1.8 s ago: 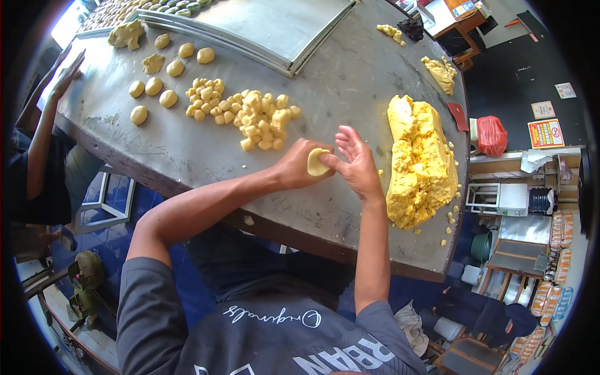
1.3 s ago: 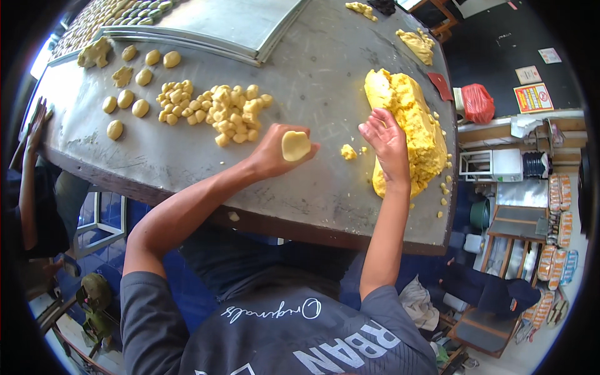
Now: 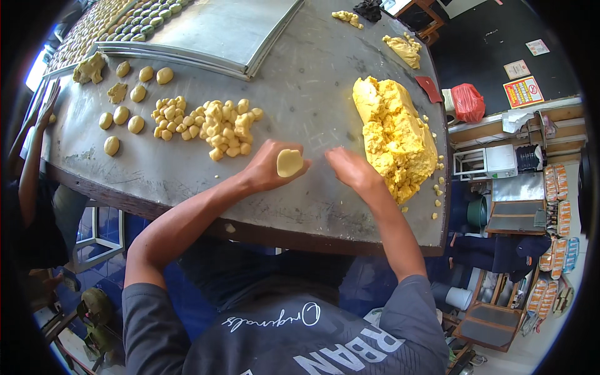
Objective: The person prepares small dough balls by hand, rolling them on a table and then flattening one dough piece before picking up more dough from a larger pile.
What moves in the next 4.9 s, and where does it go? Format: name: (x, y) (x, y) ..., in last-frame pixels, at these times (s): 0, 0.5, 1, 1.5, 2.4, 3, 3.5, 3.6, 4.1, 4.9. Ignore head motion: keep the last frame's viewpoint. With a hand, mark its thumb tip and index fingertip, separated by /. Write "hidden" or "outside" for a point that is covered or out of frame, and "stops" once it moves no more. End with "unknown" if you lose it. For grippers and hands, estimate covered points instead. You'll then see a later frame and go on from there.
small lump of yellow dough filling: hidden hidden hidden hidden hidden (337, 140) (321, 149) (321, 145) (315, 155) (323, 154)
right hand: (332, 162)/(331, 161) (374, 127)/(375, 114) (376, 131)/(381, 124) (358, 139)/(377, 130) (376, 135)/(380, 122) (333, 146)/(336, 132) (324, 144)/(327, 131) (318, 146)/(321, 132) (317, 161)/(314, 144) (372, 134)/(374, 135)

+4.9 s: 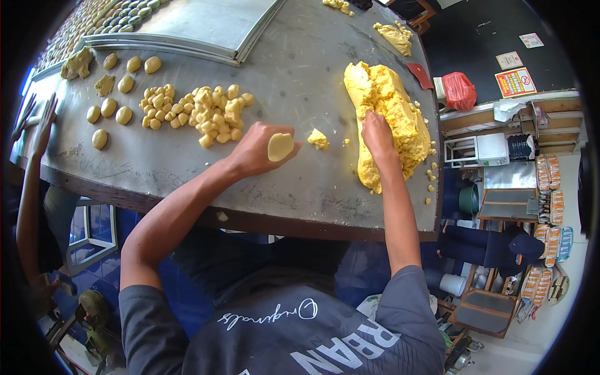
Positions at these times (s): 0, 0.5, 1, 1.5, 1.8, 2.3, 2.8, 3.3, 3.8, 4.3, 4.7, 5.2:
small lump of yellow dough filling: (318, 140) (318, 140) (318, 140) (317, 136) (319, 135) (306, 127) (311, 134) (308, 132) (307, 137) (307, 143) stops
right hand: (366, 120)/(368, 120) (371, 123)/(370, 115) (356, 113)/(356, 105) (311, 139)/(321, 116) (309, 140)/(314, 118) (305, 131)/(307, 118) (307, 140)/(304, 125) (310, 137)/(309, 123) (308, 137)/(307, 129) (307, 146)/(304, 135) (312, 149)/(309, 140) (306, 146)/(312, 131)

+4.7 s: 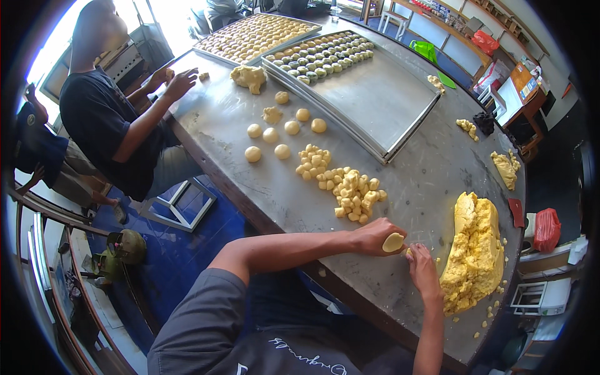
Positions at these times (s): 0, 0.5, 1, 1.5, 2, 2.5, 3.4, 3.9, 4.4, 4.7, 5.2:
small lump of yellow dough filling: (409, 252) (412, 252) (411, 250) (411, 248) (412, 248) (412, 245) (414, 245) (413, 244) (419, 245) (418, 242) (411, 244)
right hand: (410, 255)/(411, 248) (407, 251)/(417, 241) (407, 249)/(410, 244) (416, 241)/(419, 234) (416, 241)/(420, 231) (409, 246)/(417, 232) (410, 251)/(417, 237) (413, 250)/(416, 238) (416, 252)/(422, 238) (415, 248)/(421, 237) (449, 243)/(457, 234)

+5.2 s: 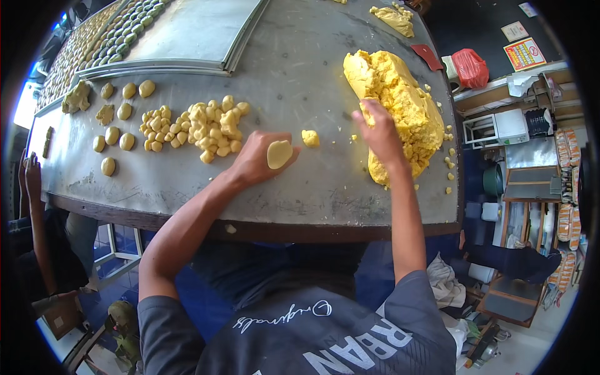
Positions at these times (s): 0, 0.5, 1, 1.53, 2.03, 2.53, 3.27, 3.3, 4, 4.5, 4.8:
right hand: (352, 115)/(358, 100) (373, 122)/(374, 113) (379, 122)/(379, 120) (384, 117)/(386, 113) (385, 116)/(386, 115) (386, 114)/(387, 108) (320, 137)/(317, 127) (317, 138)/(314, 128) (301, 134)/(321, 109) (298, 136)/(316, 111) (303, 146)/(300, 129)

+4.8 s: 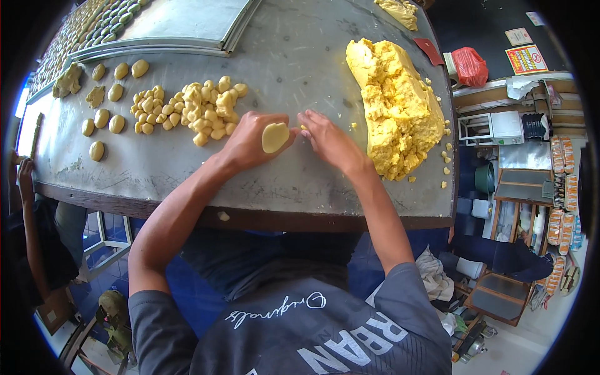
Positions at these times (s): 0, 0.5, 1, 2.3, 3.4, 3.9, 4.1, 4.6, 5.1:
flattened pale dough disc: (275, 137) (280, 141) (276, 139) (268, 123) (265, 128) (267, 128) (272, 129) (273, 124) (277, 128)
small lump of yellow dough filling: (304, 128) (355, 121) (333, 118) (263, 120) (265, 124) (267, 124) (272, 125) (269, 120) (273, 127)
left hand: (295, 134)/(279, 135) (299, 135)/(280, 137) (296, 134)/(279, 137) (289, 128)/(283, 117) (285, 137)/(281, 122) (286, 142)/(280, 117) (290, 142)/(286, 126) (289, 136)/(289, 125) (288, 141)/(287, 130)
right hand: (303, 131)/(301, 114) (353, 123)/(356, 113) (329, 123)/(332, 111) (261, 125)/(270, 97) (263, 125)/(264, 115) (264, 126)/(264, 115) (272, 126)/(269, 107) (262, 134)/(269, 107) (269, 132)/(270, 115)

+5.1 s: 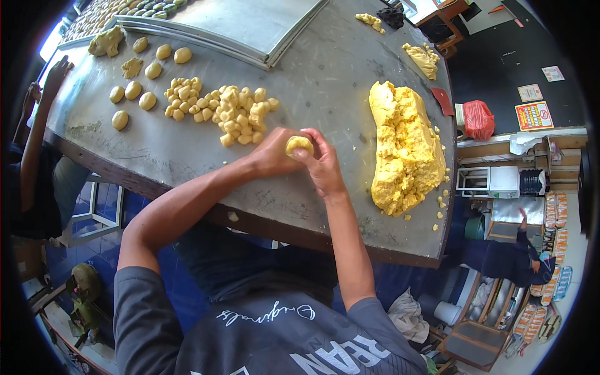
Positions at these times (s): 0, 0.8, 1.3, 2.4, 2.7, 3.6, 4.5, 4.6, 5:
flattened pale dough disc: (299, 147) (299, 152) (295, 157) (289, 147) (291, 149) (290, 149) (287, 139) stops
small lump of yellow dough filling: (299, 144) (302, 149) (297, 154) (291, 147) (290, 148) (289, 149) (287, 139) stops
left hand: (306, 161)/(307, 151) (304, 164)/(307, 152) (303, 161)/(303, 153) (309, 154)/(304, 145) (304, 158)/(303, 147) (301, 160)/(298, 149) (310, 152)/(300, 145) stops
right hand: (293, 149)/(296, 134) (292, 152)/(292, 136) (310, 140)/(292, 128) (309, 138)/(288, 126) (296, 144)/(285, 131) (293, 146)/(284, 132) (312, 133)/(291, 126) (313, 131)/(291, 125) (299, 148)/(287, 125)

